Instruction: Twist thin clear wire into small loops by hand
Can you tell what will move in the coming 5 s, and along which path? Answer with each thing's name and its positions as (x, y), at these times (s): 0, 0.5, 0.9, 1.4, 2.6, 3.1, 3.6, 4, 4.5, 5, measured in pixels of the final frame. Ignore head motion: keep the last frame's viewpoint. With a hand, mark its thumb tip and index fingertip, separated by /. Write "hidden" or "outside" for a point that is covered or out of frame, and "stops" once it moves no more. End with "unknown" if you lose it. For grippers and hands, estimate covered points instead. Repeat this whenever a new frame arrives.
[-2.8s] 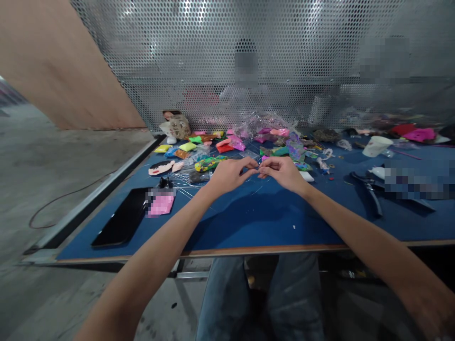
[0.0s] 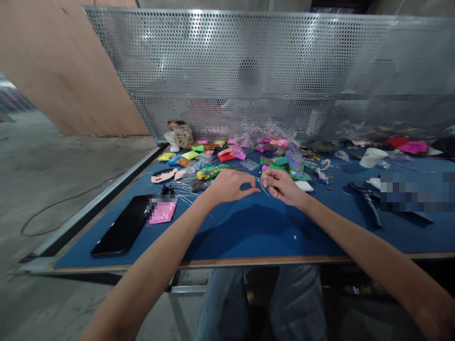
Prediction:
thin clear wire strand: (261, 186) (256, 191) (259, 180) (251, 176) (261, 174) (264, 175) (263, 172) (264, 171) (255, 182) (254, 185)
left hand: (260, 191)/(252, 190) (257, 189)/(250, 188) (262, 194)/(262, 193) (237, 159)/(237, 162) (262, 175)/(260, 179) (264, 183)/(262, 180) (263, 183)/(262, 183) (263, 181)/(263, 180) (263, 181)/(254, 165) (260, 182)/(257, 168)
right hand: (264, 178)/(264, 181) (263, 178)/(259, 178) (264, 174)/(263, 176) (269, 168)/(269, 173) (264, 175)/(259, 175) (267, 168)/(266, 169) (269, 169)/(264, 169) (268, 171)/(262, 171) (262, 175)/(260, 177) (261, 176)/(259, 179)

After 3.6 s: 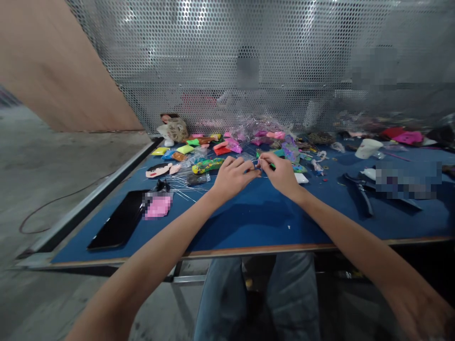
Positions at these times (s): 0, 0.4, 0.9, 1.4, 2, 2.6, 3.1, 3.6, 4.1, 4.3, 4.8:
thin clear wire strand: (257, 165) (258, 164) (249, 175) (248, 178) (247, 182) (244, 195) (241, 183) (249, 189) (245, 187) (240, 184) (236, 187)
left hand: (257, 176)/(257, 176) (257, 174)/(257, 173) (257, 174)/(248, 158) (254, 175)/(251, 160) (255, 171)/(251, 171) (248, 171)/(244, 179) (247, 167)/(243, 173) (251, 175)/(254, 174) (249, 173)/(256, 174) (245, 171)/(249, 177) (242, 174)/(243, 181)
right hand: (263, 161)/(258, 161) (262, 164)/(257, 164) (256, 168)/(254, 170) (255, 169)/(253, 172) (254, 172)/(252, 175) (252, 182)/(251, 185) (255, 176)/(253, 177) (254, 175)/(257, 181) (257, 172)/(258, 183) (256, 170)/(258, 181) (253, 176)/(249, 172)

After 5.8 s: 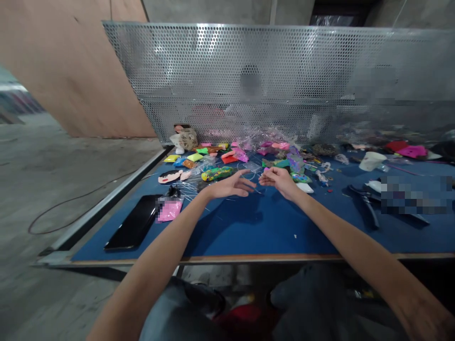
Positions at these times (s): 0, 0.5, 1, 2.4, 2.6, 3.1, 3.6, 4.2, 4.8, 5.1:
thin clear wire strand: (253, 182) (250, 177) (248, 169) (250, 171) (249, 171) (248, 170) (248, 170) (252, 173) (253, 178) (251, 174)
left hand: (250, 194)/(256, 175) (251, 174)/(249, 173) (256, 179)/(256, 179) (256, 177)/(252, 178) (256, 178)/(257, 173) (257, 181)/(257, 180) (257, 181)/(258, 181) (247, 179)/(263, 176) (257, 177)/(262, 179) (257, 181)/(259, 175)
right hand: (263, 172)/(264, 177) (257, 180)/(258, 184) (259, 180)/(260, 185) (259, 179)/(258, 185) (260, 178)/(259, 185) (263, 177)/(262, 184) (263, 178)/(263, 185) (267, 170)/(266, 178) stops

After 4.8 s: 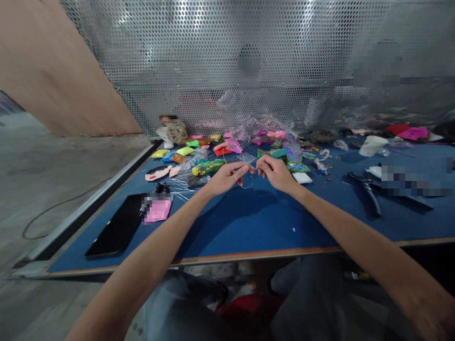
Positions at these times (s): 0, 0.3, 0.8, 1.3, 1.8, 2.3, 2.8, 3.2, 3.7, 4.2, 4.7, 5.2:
thin clear wire strand: (246, 170) (244, 167) (249, 164) (258, 165) (244, 180) (242, 186) (239, 182) (235, 179) (239, 179) (243, 181) (248, 173) (246, 172)
left hand: (250, 169)/(256, 171) (250, 173)/(253, 167) (240, 169)/(243, 169) (243, 171)/(247, 171) (248, 182)/(255, 176) (250, 182)/(249, 180) (247, 175)/(245, 175) (248, 175)/(246, 174) (247, 173)/(244, 175) (250, 175)/(247, 179) (242, 167)/(244, 168) (242, 162)/(242, 165)
right hand: (258, 162)/(258, 171) (261, 161)/(259, 168) (265, 156)/(264, 164) (267, 154)/(266, 163) (255, 169)/(255, 176) (253, 170)/(254, 178) (247, 179)/(249, 183) (247, 177)/(249, 171) (248, 174)/(248, 173) (251, 170)/(254, 176) (255, 164)/(257, 168) (257, 162)/(260, 163)

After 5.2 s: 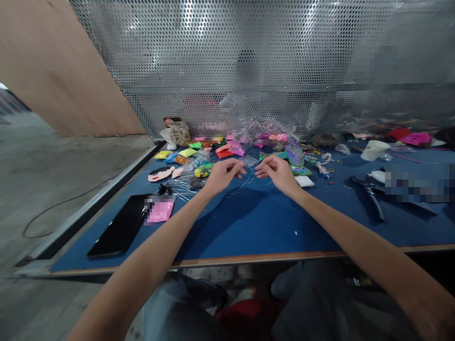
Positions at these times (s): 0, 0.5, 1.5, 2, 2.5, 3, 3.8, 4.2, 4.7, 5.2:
thin clear wire strand: (249, 174) (249, 171) (254, 161) (250, 169) (254, 185) (261, 187) (276, 196) (263, 188) (255, 174) (250, 167)
left hand: (245, 164)/(245, 167) (242, 158)/(243, 164) (250, 172)/(251, 167) (256, 186)/(253, 184) (255, 195)/(250, 189) (257, 205)/(260, 195) (271, 209)/(268, 206) (262, 197)/(253, 198) (255, 177)/(248, 186) (234, 153)/(235, 157)
right hand: (260, 164)/(262, 166) (256, 168)/(255, 170) (259, 166)/(258, 170) (256, 176)/(257, 183) (256, 178)/(259, 185) (262, 171)/(261, 178) (272, 183)/(275, 187) (267, 183)/(263, 188) (258, 169)/(257, 176) (263, 162)/(261, 168)

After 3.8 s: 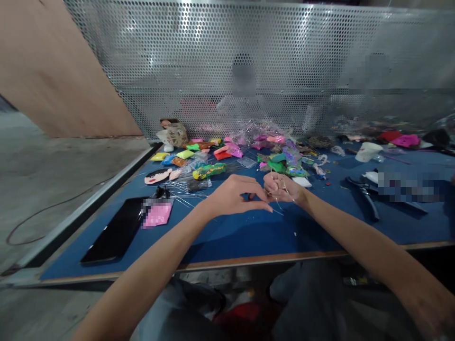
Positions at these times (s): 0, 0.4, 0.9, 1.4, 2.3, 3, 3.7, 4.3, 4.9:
thin clear wire strand: (276, 197) (263, 190) (254, 176) (249, 169) (252, 174) (252, 174) (251, 181) (244, 188) (243, 189)
left hand: (272, 210)/(268, 208) (262, 198)/(253, 200) (254, 179)/(248, 188) (234, 154)/(235, 159) (250, 176)/(250, 177) (251, 173)/(245, 172) (256, 187)/(251, 172) (253, 175)/(244, 183) (252, 178)/(254, 175)
right hand: (272, 184)/(274, 188) (267, 184)/(263, 190) (257, 171)/(256, 178) (262, 163)/(260, 169) (255, 171)/(255, 175) (257, 170)/(256, 174) (256, 173)/(255, 179) (252, 180)/(254, 187) (252, 182)/(254, 188)

